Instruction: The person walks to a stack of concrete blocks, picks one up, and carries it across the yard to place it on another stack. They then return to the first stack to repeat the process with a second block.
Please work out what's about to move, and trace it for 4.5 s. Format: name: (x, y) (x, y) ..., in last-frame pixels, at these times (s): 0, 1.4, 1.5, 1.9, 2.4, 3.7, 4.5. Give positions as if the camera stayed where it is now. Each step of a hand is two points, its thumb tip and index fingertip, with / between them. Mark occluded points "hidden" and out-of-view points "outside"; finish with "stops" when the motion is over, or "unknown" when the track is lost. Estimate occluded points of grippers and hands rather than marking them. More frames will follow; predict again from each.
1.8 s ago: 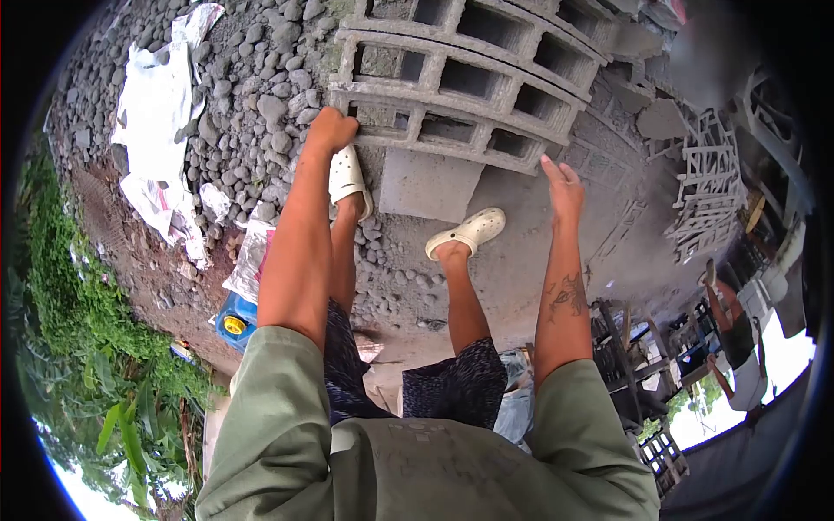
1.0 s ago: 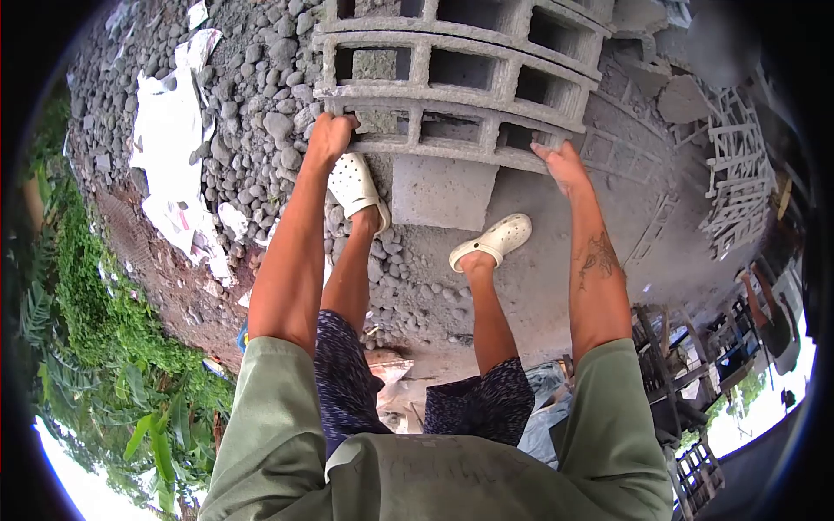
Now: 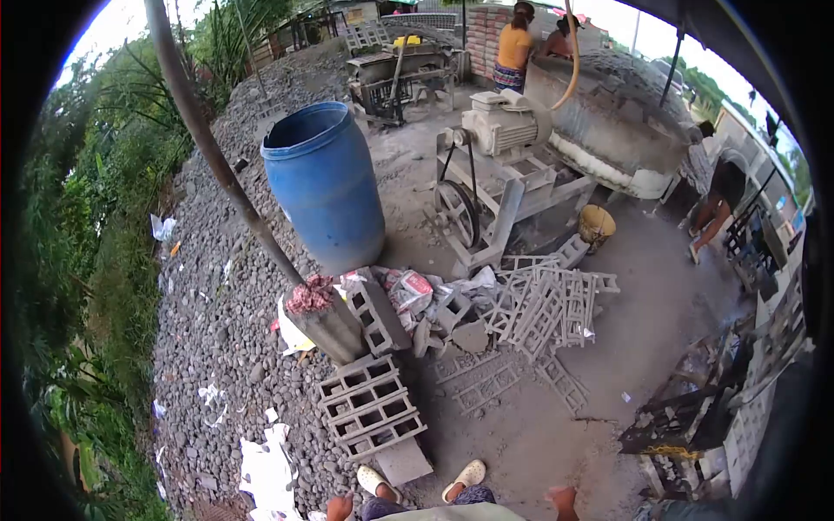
left hand: (353, 493)/(347, 503) (514, 345)/(507, 334) (546, 345)/(541, 326) (640, 340)/(641, 322) (691, 296)/(682, 299) (730, 229)/(727, 229) (777, 273)/(775, 275)
right hand: (544, 491)/(548, 490) (610, 508)/(602, 507) (606, 506)/(595, 507) (692, 429)/(678, 428) (700, 356)/(694, 359) (748, 278)/(746, 281) (762, 307)/(760, 310)

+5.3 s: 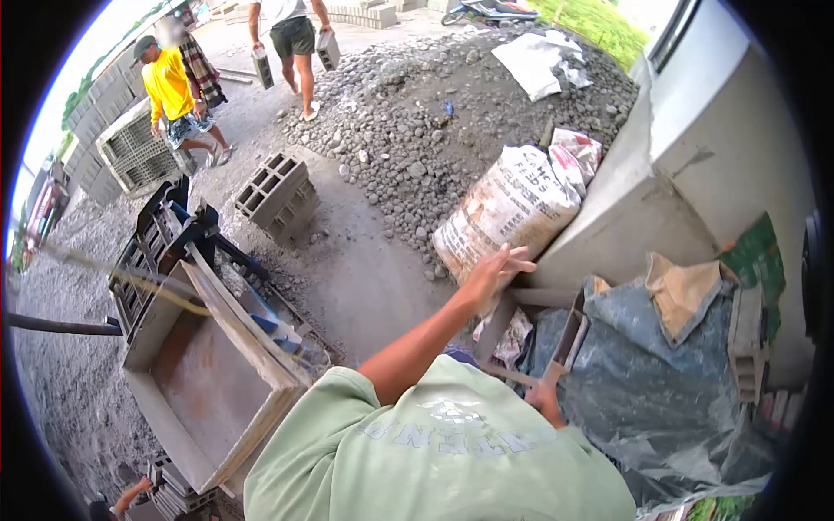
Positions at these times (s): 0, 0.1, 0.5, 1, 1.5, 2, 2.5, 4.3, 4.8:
left hand: (502, 246)/(526, 261) (450, 199)/(468, 207) (334, 138)/(335, 139) (284, 97)/(284, 99) (269, 74)/(269, 77) (254, 54)/(254, 56) (250, 40)/(250, 42) (312, 5)/(312, 6) (316, 19)/(314, 21)
right hand: (528, 385)/(531, 386) (527, 396)/(529, 394) (493, 202)/(494, 203) (396, 99)/(400, 104) (357, 74)/(359, 77) (325, 71)/(327, 72) (334, 75)/(336, 76) (324, 12)/(325, 13) (343, 25)/(344, 25)

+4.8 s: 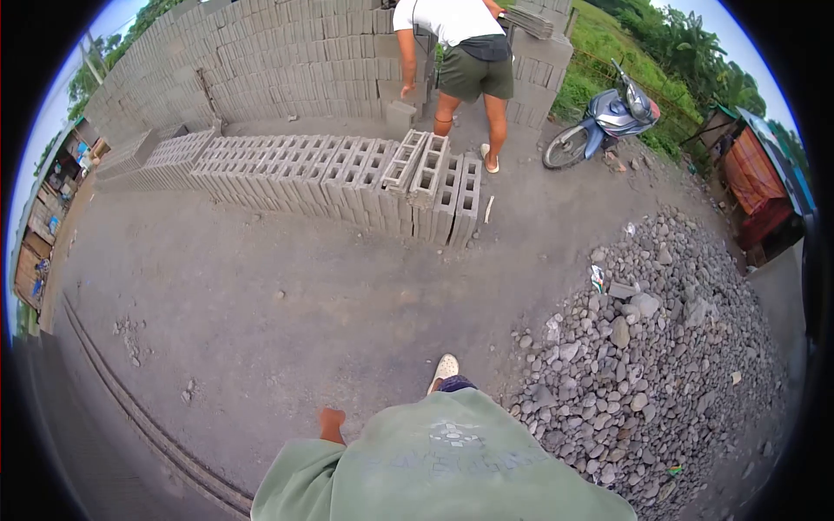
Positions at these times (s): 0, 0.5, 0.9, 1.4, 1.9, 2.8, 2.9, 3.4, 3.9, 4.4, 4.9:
layered three-hole concrete block: (430, 167) (430, 167) (430, 167) (433, 175) (436, 176) (436, 188) (435, 189) (464, 179) (499, 171) (531, 348) outside
left hand: (343, 406)/(338, 405) (405, 232)/(405, 240) (404, 206)/(407, 220) (406, 208)/(415, 211) (402, 199)/(408, 200) (407, 219)/(406, 226) (407, 218)/(406, 223) (432, 212)/(429, 218) (495, 231)/(488, 222) (570, 423)/(549, 411) outside
right hand: (510, 452)/(508, 445) (503, 155)/(500, 167) (468, 119)/(470, 134) (433, 135)/(436, 151) (436, 144)/(438, 157) (431, 151)/(432, 163) (432, 153)/(433, 164) (464, 141)/(463, 154) (472, 120)/(471, 142) (449, 285)/(458, 309) outside

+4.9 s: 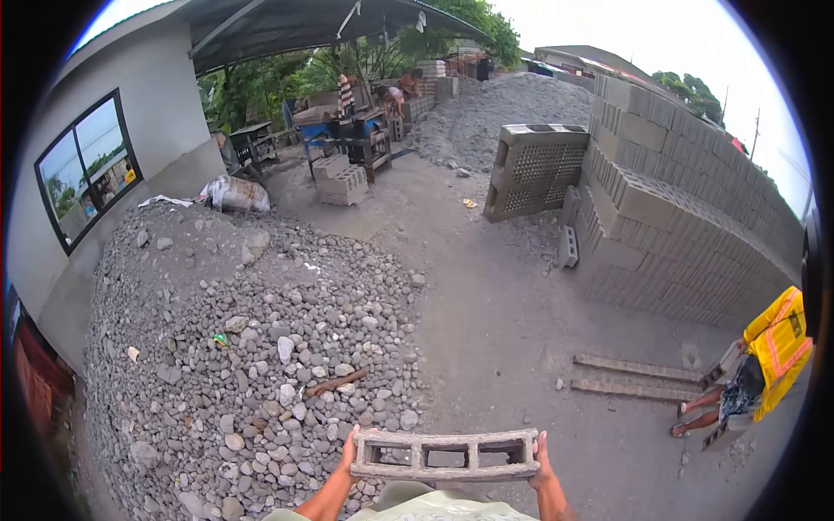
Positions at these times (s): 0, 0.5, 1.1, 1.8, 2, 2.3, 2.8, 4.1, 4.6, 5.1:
layered three-hole concrete block: (446, 456) (458, 279) (440, 177) (365, 141) (345, 138) (313, 137) (283, 136) (273, 121) (278, 115) (288, 109)
left hand: (355, 425)/(377, 429) (389, 282)/(404, 288) (399, 190)/(408, 194) (344, 157)/(349, 160) (329, 150)/(332, 154) (302, 146)/(304, 151) (263, 147)/(268, 149) (258, 128)/(261, 128) (265, 120)/(268, 121) (278, 113)/(280, 114)
right hand: (547, 435)/(515, 442) (515, 256)/(498, 272) (470, 161)/(462, 171) (372, 129)/(370, 140) (346, 128)/(346, 140) (313, 126)/(312, 139) (293, 127)/(293, 136) (288, 116)/(285, 121) (293, 110)/(290, 115) (301, 102)/(299, 106)

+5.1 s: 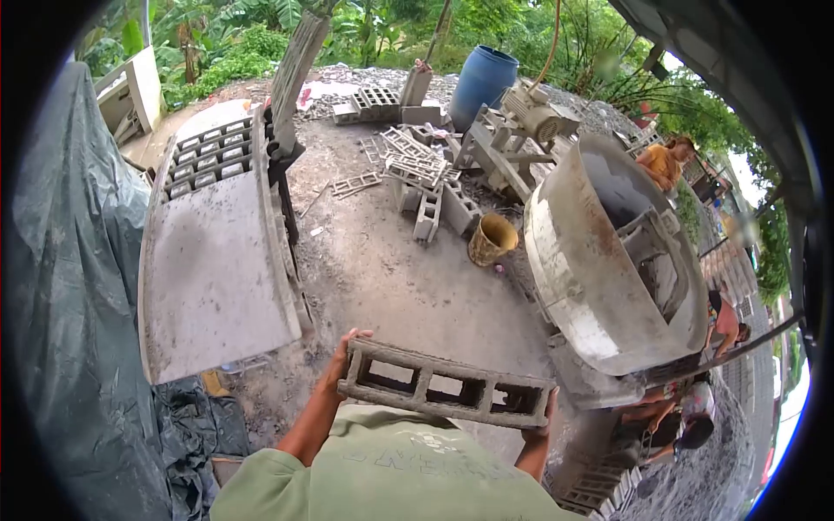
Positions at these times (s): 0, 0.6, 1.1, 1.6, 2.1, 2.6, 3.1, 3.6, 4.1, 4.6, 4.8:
layered three-hole concrete block: (447, 387) (416, 151) (397, 81) (362, 54) (354, 41) (353, 46) (349, 87) (347, 101) (353, 89) stops
left hand: (350, 331)/(369, 336) (338, 159)/(351, 163) (339, 89)/(349, 92) (318, 61)/(326, 65) (326, 42)/(331, 48) (340, 48)/(341, 54) (345, 87)/(345, 93) (347, 94)/(347, 100) (344, 88)/(343, 94) stops
right hand: (559, 389)/(528, 379) (485, 157)/(465, 163) (439, 94)/(426, 99) (398, 65)/(387, 72) (387, 59)/(379, 64) (372, 63)/(371, 70) (360, 106)/(356, 113) unknown

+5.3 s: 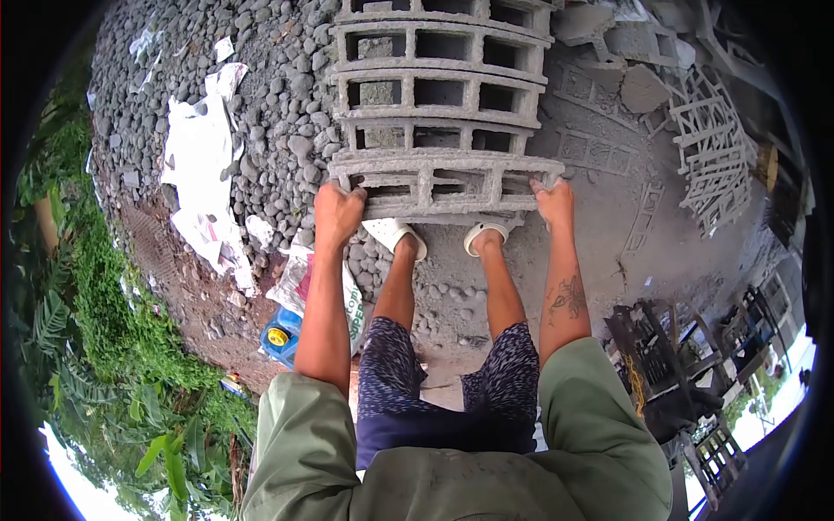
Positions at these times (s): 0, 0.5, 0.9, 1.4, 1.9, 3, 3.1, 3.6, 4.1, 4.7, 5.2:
layered three-hole concrete block: (443, 218) (443, 218) (443, 218) (443, 218) (443, 218) (460, 288) (467, 316) (381, 139) (373, 69) (366, 63) (368, 59)
thin three-hole concrete block section: (447, 186) (447, 228) (447, 187) (434, 147) (436, 139) (463, 142) stops
left hand: (358, 193)/(351, 195) (373, 249)/(368, 239) (357, 195)/(345, 191) (355, 150)/(339, 156) (360, 140)/(346, 140) (348, 277)/(347, 261) (329, 287)/(327, 264) (313, 33)/(302, 28) outside (334, 29)/(322, 33) (361, 76)/(339, 55)
right hand: (535, 183)/(548, 183) (522, 215)/(541, 201) (534, 185)/(544, 186) (515, 155)/(536, 148) (513, 151)/(522, 149) (518, 297)/(518, 273) (519, 320)/(516, 289) (379, 258)/(385, 239) (353, 160)/(365, 155) (415, 149)/(454, 156) (375, 40)/(404, 41)

